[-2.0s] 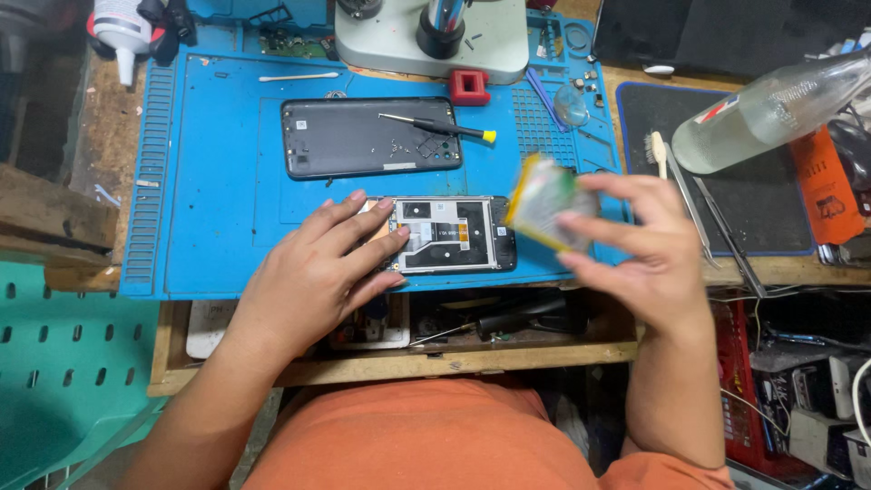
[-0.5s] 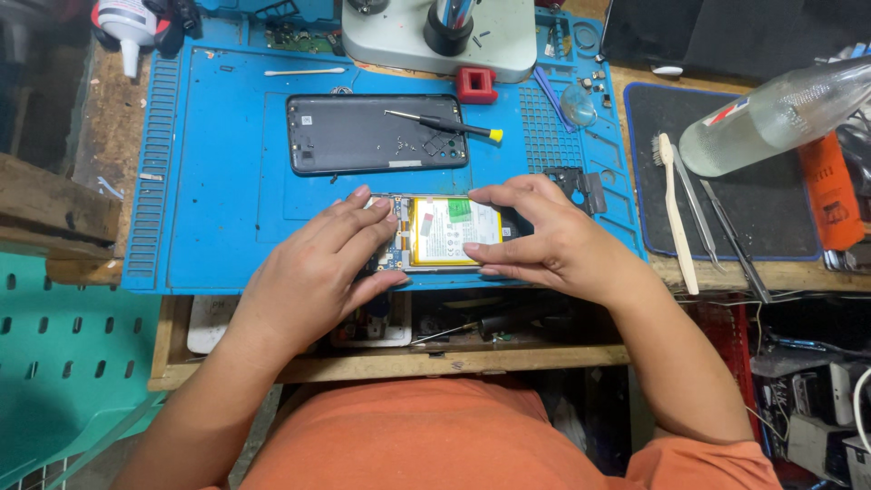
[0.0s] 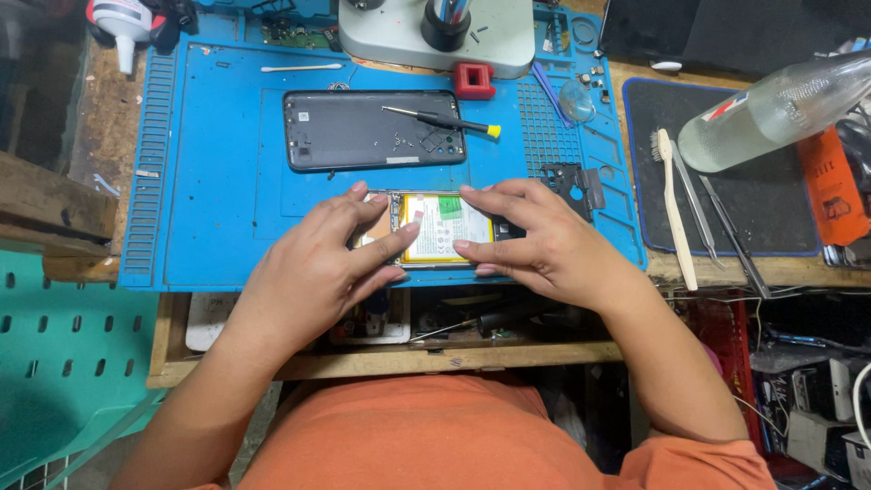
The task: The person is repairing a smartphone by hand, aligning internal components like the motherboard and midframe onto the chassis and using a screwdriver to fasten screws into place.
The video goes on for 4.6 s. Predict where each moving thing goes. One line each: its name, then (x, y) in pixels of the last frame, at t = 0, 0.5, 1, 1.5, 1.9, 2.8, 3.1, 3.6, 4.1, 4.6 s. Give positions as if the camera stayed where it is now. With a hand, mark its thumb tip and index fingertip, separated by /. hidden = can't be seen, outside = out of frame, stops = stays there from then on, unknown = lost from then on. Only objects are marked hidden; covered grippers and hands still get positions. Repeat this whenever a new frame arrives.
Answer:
left hand: (399, 273)/(415, 225) (403, 272)/(414, 229) (400, 273)/(413, 245) (398, 278)/(411, 243) (401, 278)/(413, 242) (402, 276)/(387, 206) (402, 277)/(392, 198) (404, 275)/(392, 198) (405, 277)/(381, 189) (404, 276)/(382, 192)
right hand: (482, 275)/(454, 250) (483, 281)/(465, 254) (456, 269)/(459, 247) (426, 216)/(421, 192) (431, 218)/(400, 187) (431, 225)/(406, 200) (438, 219)/(421, 201) (438, 235)/(415, 208) (435, 246)/(401, 240) (432, 251)/(404, 224)

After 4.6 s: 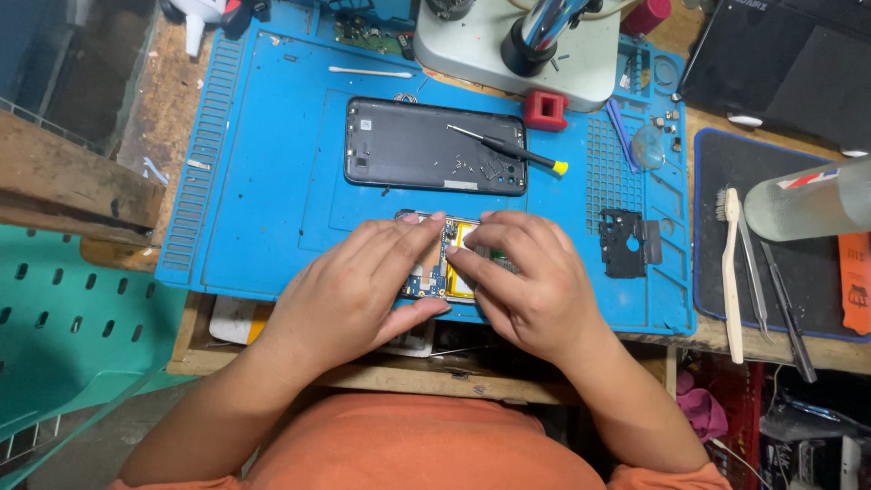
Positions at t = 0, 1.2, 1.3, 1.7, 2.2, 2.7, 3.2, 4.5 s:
left hand: (443, 306)/(436, 217) (445, 303)/(444, 226) (445, 302)/(445, 227) (447, 307)/(440, 232) stops

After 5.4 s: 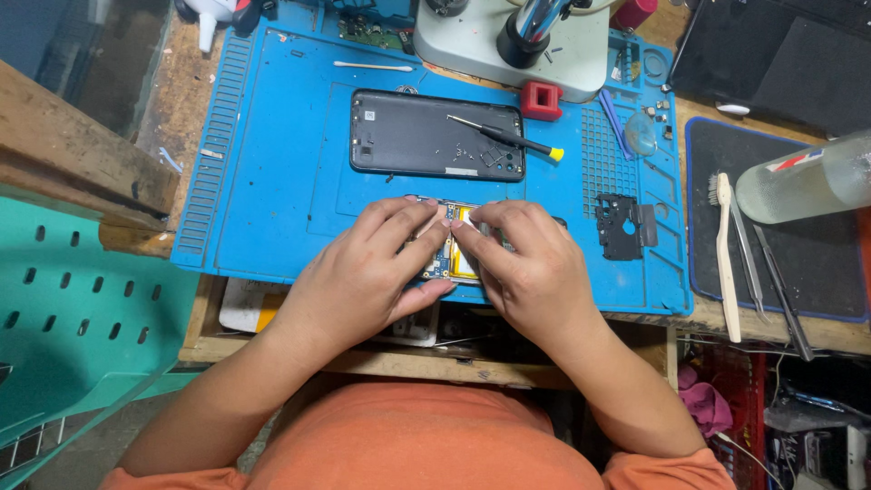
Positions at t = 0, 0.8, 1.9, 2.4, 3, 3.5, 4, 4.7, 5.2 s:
right hand: (472, 251)/(451, 222) (476, 251)/(458, 225) (475, 249)/(453, 223) (476, 252)/(452, 224) (475, 250)/(448, 220) (467, 248)/(448, 228) (474, 253)/(450, 227) (469, 244)/(452, 226) (464, 223)/(460, 206)

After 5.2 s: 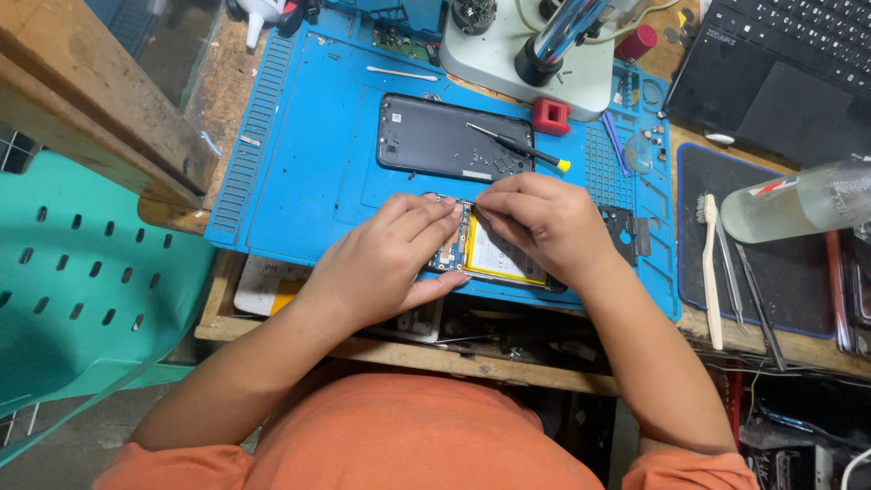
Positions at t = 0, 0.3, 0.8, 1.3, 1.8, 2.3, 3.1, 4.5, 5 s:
left hand: (462, 280)/(454, 216) (461, 279)/(454, 217) (459, 279)/(456, 213) (460, 278)/(457, 211) (460, 276)/(460, 213) (462, 277)/(460, 212) (460, 278)/(455, 210) (461, 291)/(458, 215) (470, 347)/(465, 237)
right hand: (482, 218)/(480, 200) (486, 210)/(484, 195) (480, 218)/(480, 202) (495, 234)/(471, 214) (492, 235)/(471, 215) (493, 242)/(468, 215) (486, 251)/(469, 221) (493, 290)/(482, 238) (499, 307)/(487, 246)

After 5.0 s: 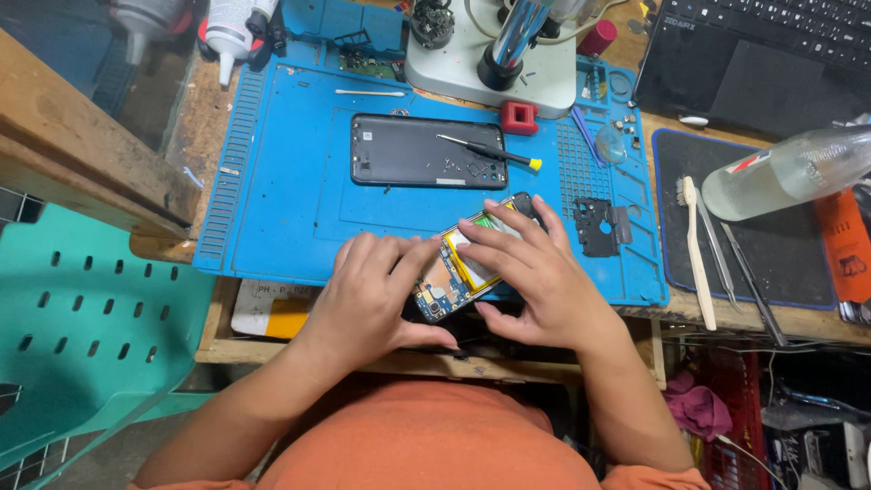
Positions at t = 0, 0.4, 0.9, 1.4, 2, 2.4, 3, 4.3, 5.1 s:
left hand: (453, 347)/(436, 240) (453, 327)/(436, 247) (453, 321)/(437, 250) (453, 321)/(437, 254) (451, 316)/(432, 257) (450, 314)/(432, 255) (450, 314)/(433, 254) (409, 287)/(418, 231) (462, 374)/(445, 351)
right hand: (479, 306)/(459, 247) (461, 299)/(451, 252) (462, 288)/(451, 253) (463, 300)/(453, 250) (457, 301)/(447, 244) (453, 297)/(447, 244) (451, 300)/(444, 242) (526, 303)/(518, 282) (475, 389)/(461, 361)

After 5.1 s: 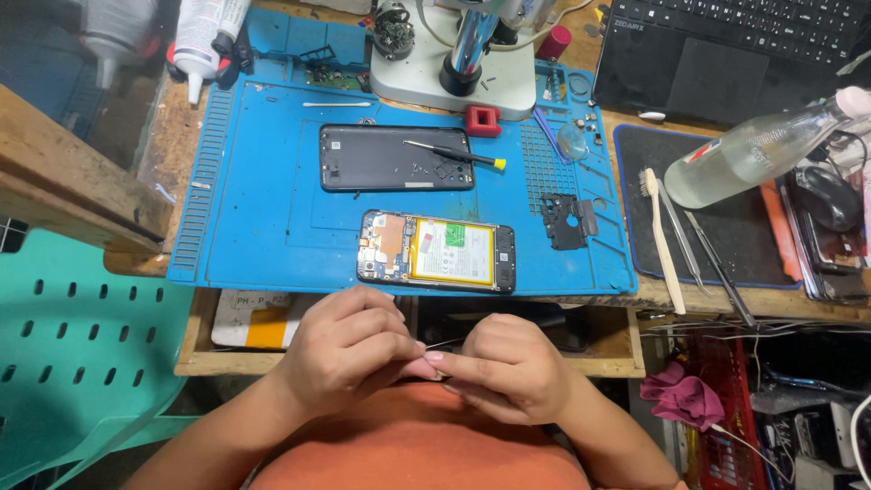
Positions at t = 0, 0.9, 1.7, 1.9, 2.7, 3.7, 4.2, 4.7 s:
black plastic motherboard cover: (568, 220) (563, 222) (470, 231) (409, 241) (385, 248) stops
left hand: (434, 369)/(416, 348) (313, 271)/(333, 226) (337, 245)/(346, 218) (329, 243)/(344, 209) (364, 266)/(363, 234) (365, 261)/(364, 241) (377, 272)/(365, 235) (378, 280)/(358, 216)
right hand: (450, 384)/(432, 357) (566, 254)/(564, 207) (490, 224)/(491, 185) (425, 228)/(418, 203) (390, 233)/(386, 208) (387, 257)/(383, 223) (379, 304)/(379, 217) (379, 301)/(380, 219)

